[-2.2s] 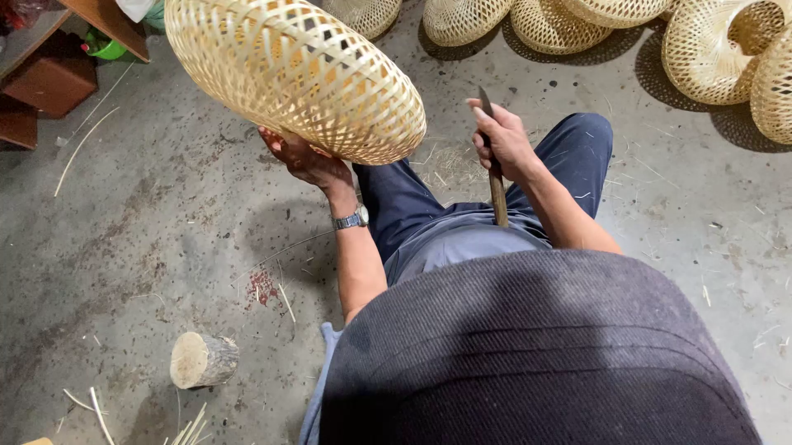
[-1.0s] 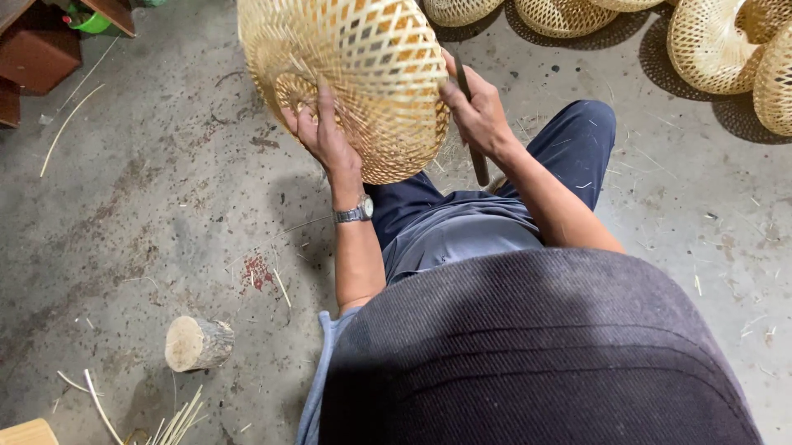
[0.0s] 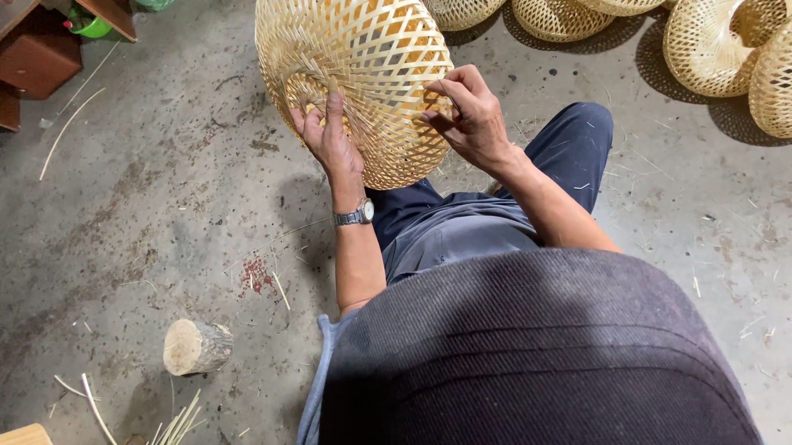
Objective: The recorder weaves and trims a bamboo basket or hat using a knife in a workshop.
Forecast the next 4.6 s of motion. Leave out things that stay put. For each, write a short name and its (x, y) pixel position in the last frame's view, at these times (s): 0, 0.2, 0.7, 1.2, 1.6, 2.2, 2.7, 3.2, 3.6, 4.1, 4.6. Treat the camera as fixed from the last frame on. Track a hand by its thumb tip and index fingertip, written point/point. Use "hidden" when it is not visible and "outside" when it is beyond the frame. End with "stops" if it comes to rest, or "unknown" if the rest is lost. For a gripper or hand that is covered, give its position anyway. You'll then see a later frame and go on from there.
round woven bamboo basket: (354, 84) (353, 85) (344, 77) (299, 66) (304, 69) (317, 69) (308, 75) (298, 72) (302, 76) (317, 80) (324, 78)
long knife with wooden handle: (455, 109) (456, 100) (438, 109) (421, 119) (420, 115) (475, 141) (509, 158) (408, 110) (403, 99) (411, 105) (417, 112)
left hand: (328, 93)/(336, 114) (329, 93)/(339, 107) (330, 95)/(327, 110) (348, 98)/(318, 113) (355, 97)/(320, 111) (357, 98)/(325, 107) (347, 102)/(318, 115) (371, 102)/(324, 115) (376, 105)/(327, 112) stops
right hand: (421, 116)/(430, 84) (420, 117)/(430, 89) (455, 103)/(459, 56) (408, 129)/(425, 65) (403, 121)/(412, 52) (421, 104)/(416, 67) (487, 63)/(500, 20) (404, 126)/(414, 59) (398, 119)/(400, 57) (466, 46)/(474, 1) (411, 125)/(416, 63)

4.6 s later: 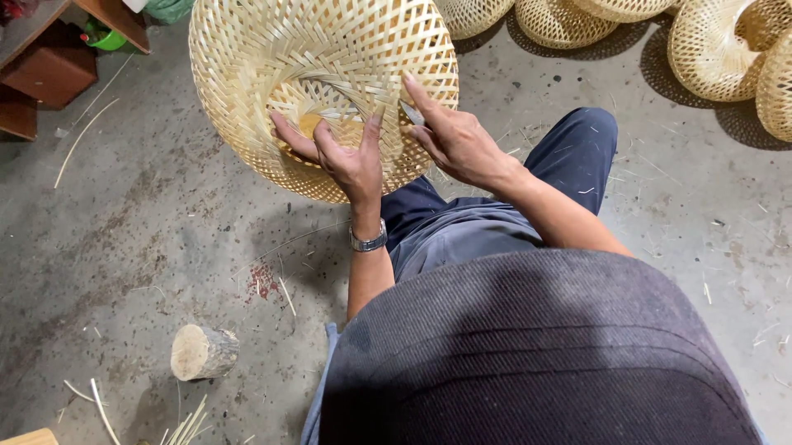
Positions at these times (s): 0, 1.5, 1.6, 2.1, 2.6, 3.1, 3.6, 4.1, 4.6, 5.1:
round woven bamboo basket: (324, 87) (333, 70) (334, 70) (333, 73) (332, 71) (342, 73) (325, 79) (294, 81) (300, 82) (315, 85)
long knife with wooden handle: (416, 117) (449, 112) (449, 112) (456, 129) (463, 147) (471, 165) (438, 128) (417, 115) (419, 112) hidden
left hand: (378, 114)/(333, 120) (341, 110)/(328, 105) (342, 112)/(325, 103) (349, 113)/(329, 120) (331, 106)/(323, 116) (311, 120)/(316, 103) (322, 120)/(316, 112) (337, 120)/(306, 128) (341, 123)/(309, 132) (352, 120)/(319, 129)
right hand: (410, 131)/(413, 70) (439, 123)/(458, 58) (439, 124)/(455, 59) (440, 121)/(441, 75) (456, 114)/(454, 110) (439, 136)/(445, 73) (429, 139)/(443, 75) (413, 132)/(424, 69) (415, 127)/(427, 66) (416, 125)/(410, 80)

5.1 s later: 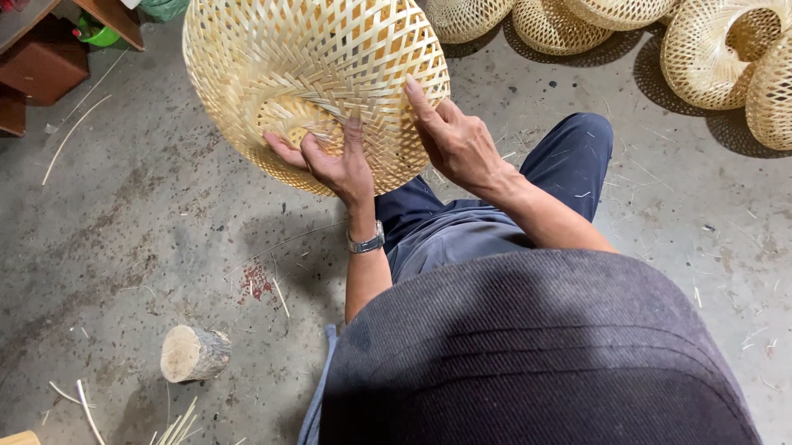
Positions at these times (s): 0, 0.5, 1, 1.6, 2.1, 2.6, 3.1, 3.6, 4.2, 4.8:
round woven bamboo basket: (317, 84) (307, 81) (317, 83) (340, 80) (336, 73) (355, 86) (377, 111) (402, 111) (412, 94) (437, 95)
long knife with wooden handle: hidden hidden hidden (497, 170) (467, 159) (482, 178) (492, 156) (499, 162) (503, 149) (512, 156)
left hand: (353, 120)/(320, 129) (368, 113)/(329, 125) (378, 117)/(333, 129) (335, 131)/(329, 133) (309, 138)/(296, 110) (288, 127)/(283, 99) (308, 121)/(316, 102) (337, 122)/(340, 110) (342, 100)/(362, 77) (369, 115)/(372, 83)
right hand: (417, 126)/(413, 82) (417, 136)/(408, 89) (413, 129)/(409, 83) (466, 92)/(470, 58) (418, 162)/(439, 90) (456, 127)/(462, 89) (477, 123)/(470, 113) (484, 115)/(472, 122) (484, 109)/(474, 99) (508, 83)/(476, 96)

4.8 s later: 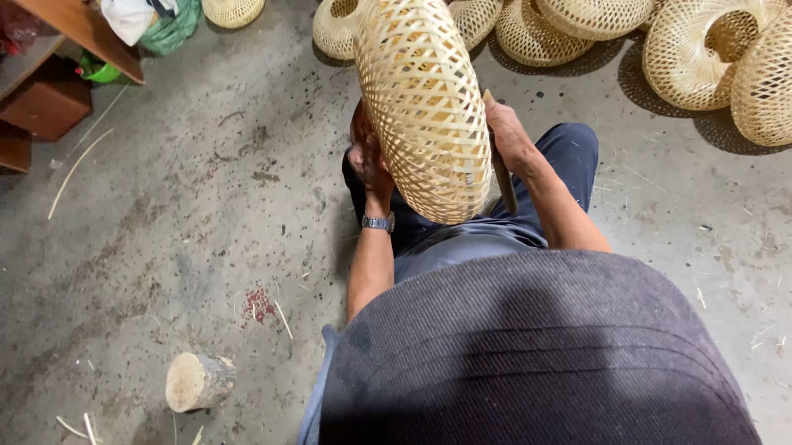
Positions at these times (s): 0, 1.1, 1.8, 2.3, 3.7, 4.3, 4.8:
round woven bamboo basket: (423, 105) (404, 113) (404, 110) (410, 105) (365, 94) (360, 96) (337, 80)
long knife with wooden handle: (499, 161) (485, 146) (482, 145) (490, 137) (493, 118) (518, 135) (462, 152)
left hand: (359, 126)/(361, 97) (354, 145)/(365, 120) (358, 139)/(356, 108) (346, 124)/(376, 102) (361, 140)/(336, 129) (367, 140)/(335, 136) (363, 138)/(330, 140)
right hand: (490, 90)/(461, 105) (452, 129)/(441, 117) (453, 134)/(439, 105) (460, 133)/(458, 98) (456, 117)/(463, 53) (448, 125)/(425, 90) (432, 102)/(446, 45)

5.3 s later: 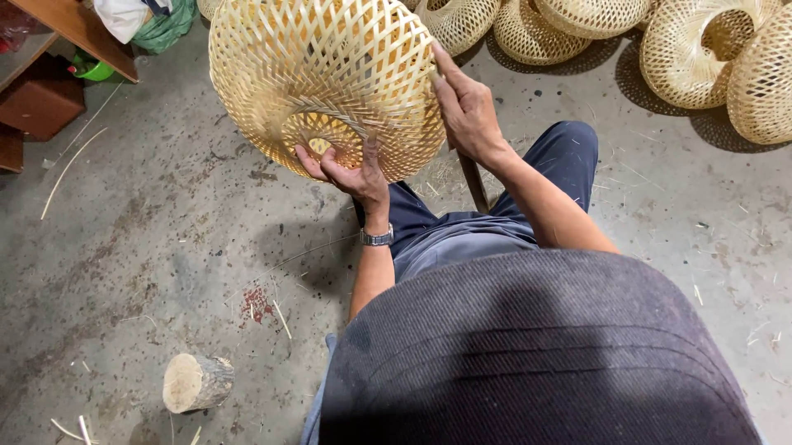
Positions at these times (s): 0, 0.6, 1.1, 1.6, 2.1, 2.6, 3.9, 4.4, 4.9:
round woven bamboo basket: (328, 82) (324, 84) (268, 159) outside outside hidden hidden hidden hidden
long knife with wooden handle: (467, 161) (474, 162) (505, 168) (483, 169) (500, 197) (489, 212) (498, 57) hidden hidden
round woven bamboo basket: (458, 21) (458, 21) (458, 21) (458, 21) (458, 21) (458, 21) (458, 21) (458, 21) (471, 90)
left hand: (368, 141)/(336, 146) (361, 141)/(331, 147) (308, 171)/(264, 187) outside (189, 366)/(163, 391) (372, 151)/(349, 142) (458, 134)/(443, 125) (445, 132)/(434, 127) (447, 142)/(441, 136)
right hand: (441, 77)/(444, 37) (448, 84)/(447, 43) (470, 101)/(462, 74) (440, 122)/(432, 106) (475, 164)/(482, 171) (475, 192)/(475, 202) (497, 60)/(498, 59) (465, 42)/(464, 42) unknown

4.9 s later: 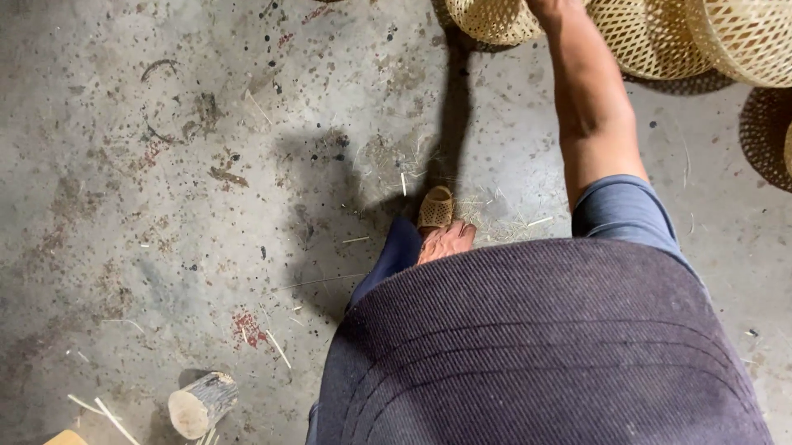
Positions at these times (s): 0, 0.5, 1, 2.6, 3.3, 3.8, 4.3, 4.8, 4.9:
long knife with wooden handle: hidden hidden (568, 229) hidden (651, 261) (652, 230) (640, 231) (676, 238) (726, 260)
round woven bamboo basket: (493, 37) (497, 55) (528, 187) (532, 214) (532, 214) (535, 203) (528, 189) (536, 206) (539, 218)
round woven bamboo basket: hidden hidden (499, 35) (482, 44) (567, 103) stops
left hand: (478, 254)/(469, 228) (486, 267)/(466, 239) (479, 261)/(459, 234) (483, 247)/(466, 214) (524, 254)/(512, 220) (570, 262)/(561, 218) (536, 233)/(547, 199) (570, 249)/(562, 221) (577, 265)/(557, 215)

